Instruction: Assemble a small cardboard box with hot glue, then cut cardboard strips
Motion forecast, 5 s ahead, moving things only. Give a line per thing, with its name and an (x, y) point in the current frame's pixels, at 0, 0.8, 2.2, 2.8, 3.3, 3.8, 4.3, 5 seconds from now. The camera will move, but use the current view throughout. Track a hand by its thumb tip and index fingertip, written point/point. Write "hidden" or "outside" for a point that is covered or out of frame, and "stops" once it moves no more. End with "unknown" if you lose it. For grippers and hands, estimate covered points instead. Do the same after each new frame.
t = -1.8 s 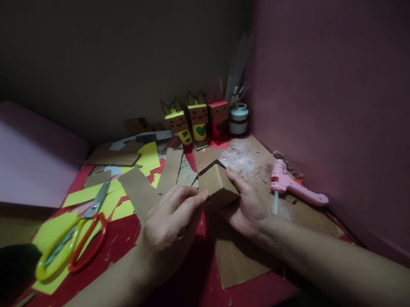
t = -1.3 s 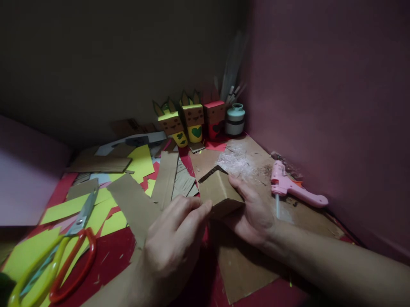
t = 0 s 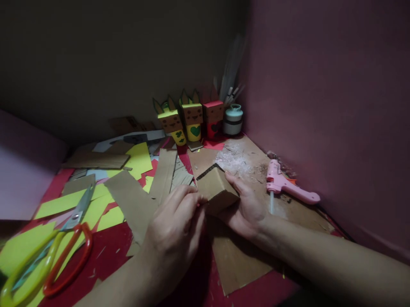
small brown cardboard box: (217, 189) (215, 193) (216, 191) (214, 194) (216, 195) (215, 196) stops
left hand: (201, 205)/(207, 205) (197, 206)/(204, 213) (198, 217)/(211, 206) (204, 216)/(207, 232) (203, 210)/(203, 219) (201, 209)/(208, 217) (203, 218)/(206, 223) (201, 218)/(207, 226)
right hand: (223, 172)/(211, 175) (221, 175)/(211, 176) (222, 175)/(207, 175) (221, 179)/(209, 182) (219, 178)/(209, 178) (218, 177)/(204, 181) stops

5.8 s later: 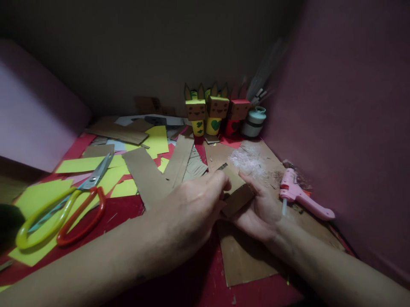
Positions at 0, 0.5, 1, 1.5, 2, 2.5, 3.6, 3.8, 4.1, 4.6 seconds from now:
small brown cardboard box: (234, 191) (238, 208) (224, 173) (229, 178) (229, 184) (227, 193) (224, 200) stops
left hand: (220, 202)/(227, 206) (209, 229)/(232, 157) (227, 188)/(220, 160) (223, 186)/(230, 165) (221, 179)/(222, 170) (221, 213)/(235, 149) (223, 208)/(230, 187) stops
right hand: (236, 174)/(225, 179) (235, 175)/(213, 209) (258, 161)/(223, 159) (243, 174)/(228, 163) (239, 171)/(223, 168) (237, 172)/(214, 178) (255, 226)/(241, 215) (254, 227)/(241, 218) (259, 228)/(247, 214) (243, 237)/(237, 209)

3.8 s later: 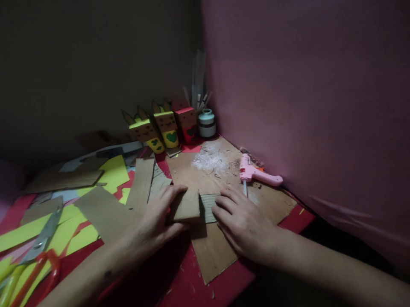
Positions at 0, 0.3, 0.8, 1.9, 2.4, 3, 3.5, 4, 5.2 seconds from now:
small brown cardboard box: (188, 206) (190, 206) (191, 207) (184, 204) (187, 204) (197, 204) (191, 204) (183, 205) (186, 204)
pink hot glue gun: (252, 171) (252, 171) (252, 171) (256, 168) (242, 177) (235, 178) (240, 178) (248, 186) (229, 186)
left hand: (186, 217)/(188, 193) (187, 218)/(188, 192) (188, 217)/(189, 192) (180, 215)/(183, 188) (184, 215)/(186, 189) (208, 257)/(236, 233) (226, 249)/(216, 218) (221, 252)/(216, 217) (229, 247)/(217, 217)
right hand: (221, 221)/(208, 217) (221, 220)/(212, 212) (211, 235)/(204, 210) (263, 178)/(254, 162) (237, 189)/(230, 185) (226, 191)/(221, 187) (234, 190)/(229, 195) (251, 201)/(231, 187) (232, 197)/(218, 202)

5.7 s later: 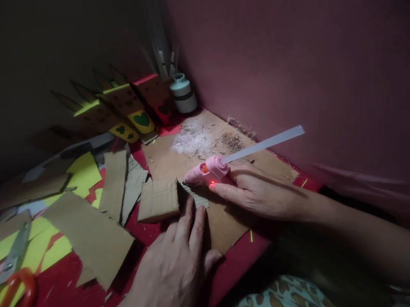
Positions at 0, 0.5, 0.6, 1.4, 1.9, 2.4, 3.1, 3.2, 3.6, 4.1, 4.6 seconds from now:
small brown cardboard box: (160, 200) (161, 200) (161, 201) (162, 200) (162, 200) (163, 199) (164, 198) (164, 198) (166, 198) stops
pink hot glue gun: (209, 171) (214, 171) (215, 171) (226, 169) (231, 169) (234, 170) (238, 171) (238, 171) (235, 174) (233, 182) (231, 180)
right hand: (212, 186)/(197, 191) (218, 183)/(209, 197) (218, 184)/(207, 195) (228, 185)/(212, 189) (232, 186)/(213, 187) (237, 184)/(220, 186) (240, 188)/(217, 177) (240, 190)/(218, 176) (234, 194)/(213, 177) (232, 203)/(212, 188) (229, 202)/(216, 192)

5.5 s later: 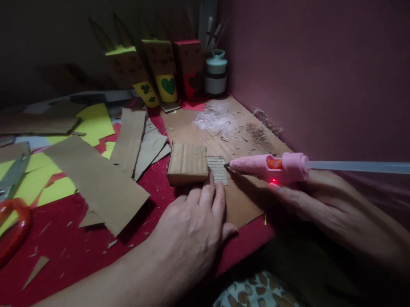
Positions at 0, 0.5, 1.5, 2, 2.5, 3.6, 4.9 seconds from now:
pink hot glue gun: (274, 167) (274, 169) (282, 184) (278, 180) (281, 185) (281, 185) (287, 190)
right hand: (266, 187)/(241, 162) (266, 188)/(241, 162) (273, 206)/(247, 176) (271, 196)/(245, 171) (272, 208)/(247, 176) (272, 205)/(248, 177) (276, 212)/(251, 180)

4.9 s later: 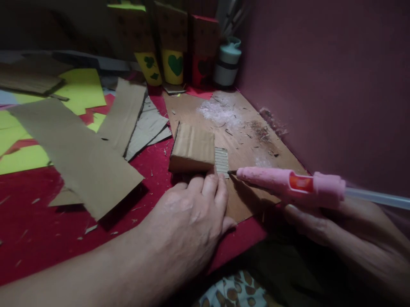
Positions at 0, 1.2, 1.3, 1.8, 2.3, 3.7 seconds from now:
small brown cardboard box: (193, 148) (194, 147) (194, 148) (186, 150) (194, 144) (183, 161)
pink hot glue gun: (299, 187) (303, 192) (309, 191) (306, 174) (340, 172) (300, 171)
left hand: (228, 213)/(222, 174) (227, 212)/(220, 182) (228, 212)/(219, 183) (229, 213)/(227, 176) unknown
right hand: (285, 209)/(259, 173) (280, 215)/(266, 181) (295, 223)/(270, 179) (294, 194)/(266, 163) (325, 191)/(288, 161) (289, 194)/(271, 156)

